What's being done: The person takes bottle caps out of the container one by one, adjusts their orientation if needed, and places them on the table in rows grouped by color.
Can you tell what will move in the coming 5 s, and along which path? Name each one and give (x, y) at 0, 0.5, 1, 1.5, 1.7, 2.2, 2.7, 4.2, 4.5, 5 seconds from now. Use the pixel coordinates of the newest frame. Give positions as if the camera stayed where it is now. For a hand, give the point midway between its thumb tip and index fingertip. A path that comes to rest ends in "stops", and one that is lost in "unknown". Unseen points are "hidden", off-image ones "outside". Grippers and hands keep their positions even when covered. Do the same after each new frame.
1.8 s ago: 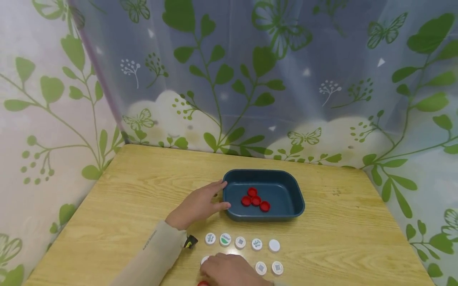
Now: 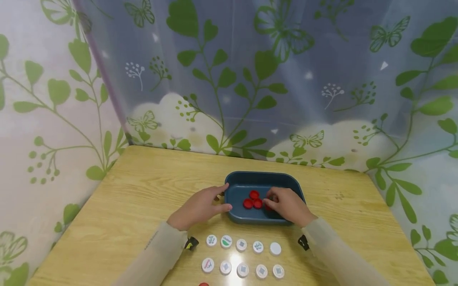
red bottle cap: (273, 200) (271, 196) (269, 201) (268, 200) (269, 197) (270, 205) (275, 201) outside stops
right hand: (263, 200) (263, 198) (263, 199) (264, 200) (263, 197) (266, 205) (270, 200) outside outside outside

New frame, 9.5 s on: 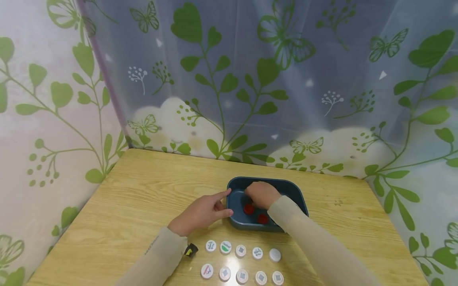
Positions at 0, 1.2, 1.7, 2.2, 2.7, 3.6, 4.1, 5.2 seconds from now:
red bottle cap: hidden (253, 200) (245, 272) hidden hidden hidden hidden outside
right hand: (250, 200) (251, 197) (240, 266) outside outside outside outside outside

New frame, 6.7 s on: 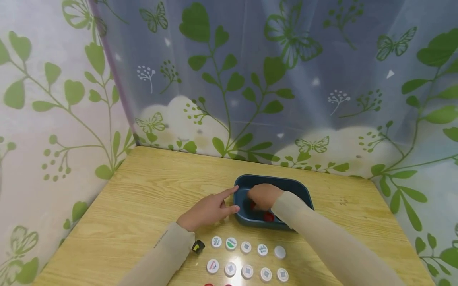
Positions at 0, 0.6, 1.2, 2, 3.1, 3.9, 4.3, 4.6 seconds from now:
red bottle cap: (254, 206) (266, 210) outside outside hidden hidden hidden hidden
right hand: (252, 205) (259, 213) outside outside (273, 213) (267, 215) stops

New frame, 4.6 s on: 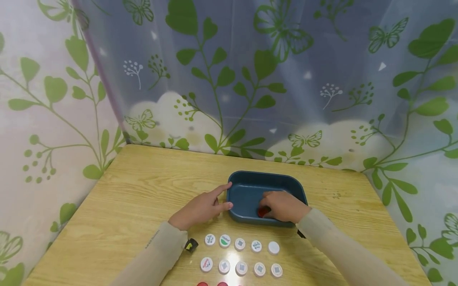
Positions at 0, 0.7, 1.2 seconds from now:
red bottle cap: (263, 211) (261, 195) (281, 263)
right hand: (259, 212) (256, 197) (271, 253)

